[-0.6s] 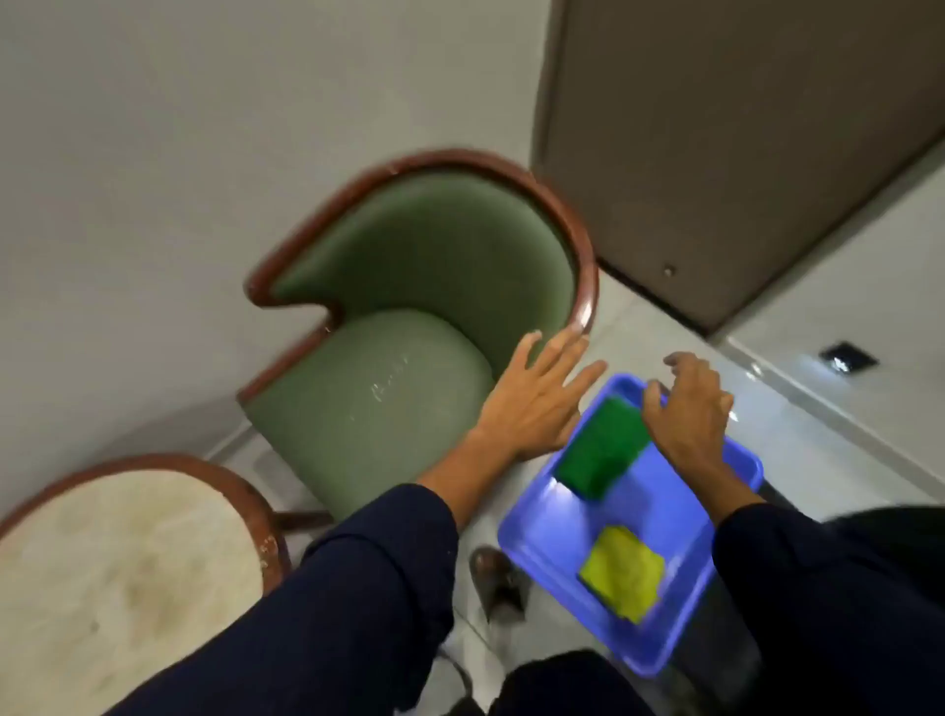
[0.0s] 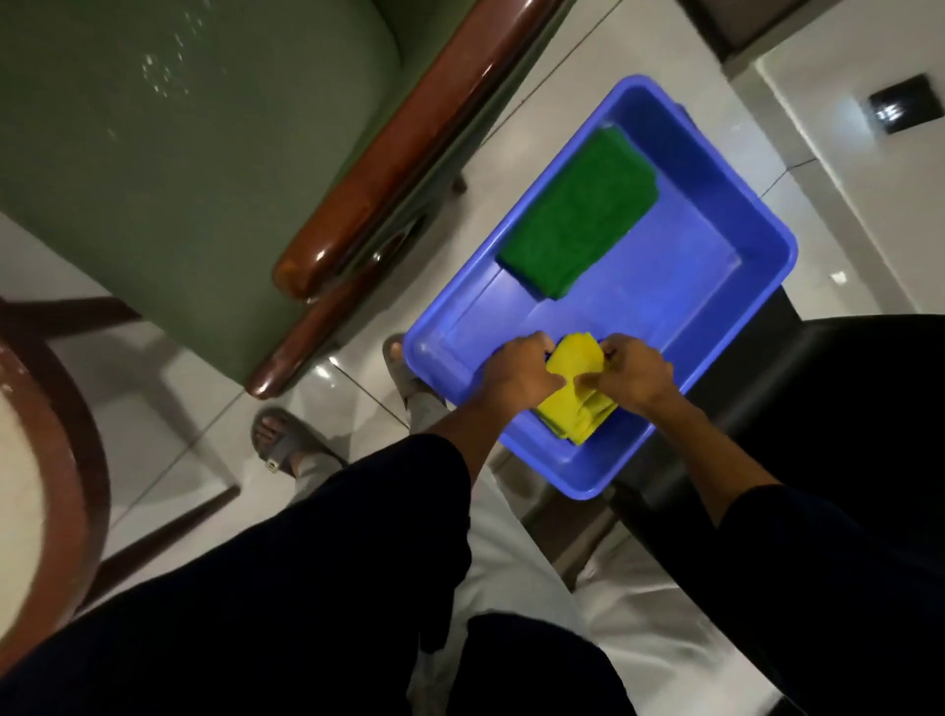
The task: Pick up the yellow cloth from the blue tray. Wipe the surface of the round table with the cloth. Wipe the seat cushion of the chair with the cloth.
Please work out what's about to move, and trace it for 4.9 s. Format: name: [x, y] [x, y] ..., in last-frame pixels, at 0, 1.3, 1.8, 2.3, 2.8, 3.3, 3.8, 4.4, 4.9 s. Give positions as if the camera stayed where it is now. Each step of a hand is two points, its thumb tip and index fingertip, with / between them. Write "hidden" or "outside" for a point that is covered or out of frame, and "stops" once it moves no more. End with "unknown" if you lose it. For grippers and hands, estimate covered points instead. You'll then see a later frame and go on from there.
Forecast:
yellow cloth: [576, 387] outside outside outside outside outside outside outside outside
left hand: [561, 380]/[547, 352] outside outside outside outside [245, 288]/[259, 254] [257, 280]/[262, 230] [250, 279]/[258, 232] [227, 326]/[249, 285]
right hand: [575, 381]/[594, 363] outside outside outside outside [111, 79]/[196, 61] outside [162, 63]/[158, 9] [99, 263]/[76, 254]

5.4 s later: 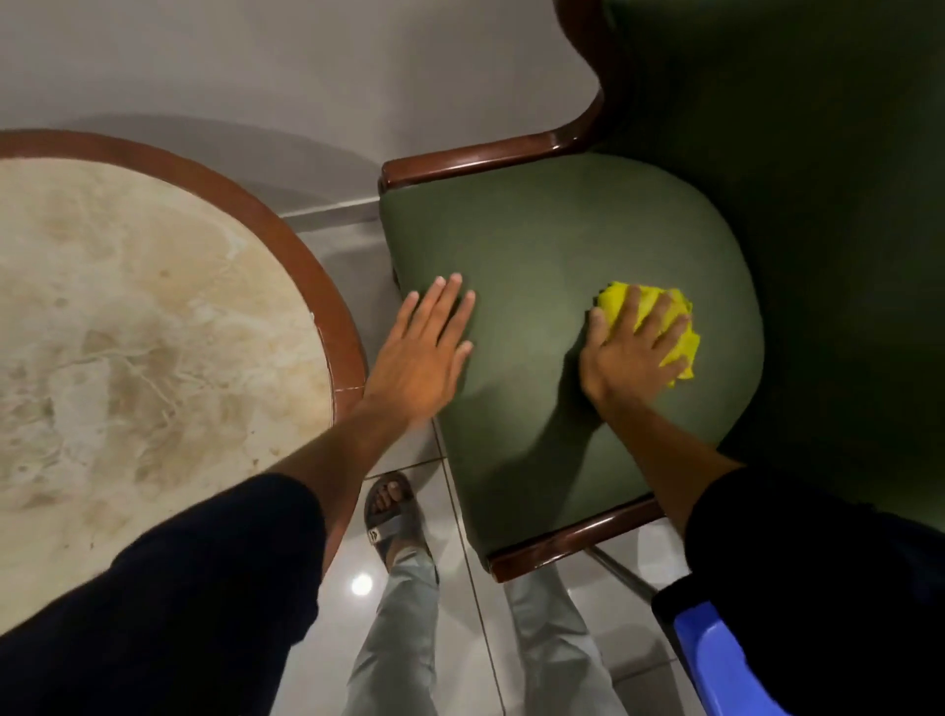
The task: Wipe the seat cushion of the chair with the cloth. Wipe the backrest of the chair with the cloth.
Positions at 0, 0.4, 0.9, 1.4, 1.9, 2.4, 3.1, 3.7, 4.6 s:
yellow cloth: [647, 331] [609, 422] [578, 389] [736, 303] outside outside outside outside outside
left hand: [465, 339]/[461, 288] [462, 329]/[461, 279] [572, 356]/[549, 351] [767, 282]/[738, 269] outside outside outside outside outside
right hand: [595, 317]/[629, 297] [567, 435]/[593, 398] [574, 398]/[627, 371] [915, 316]/outside outside outside outside outside outside

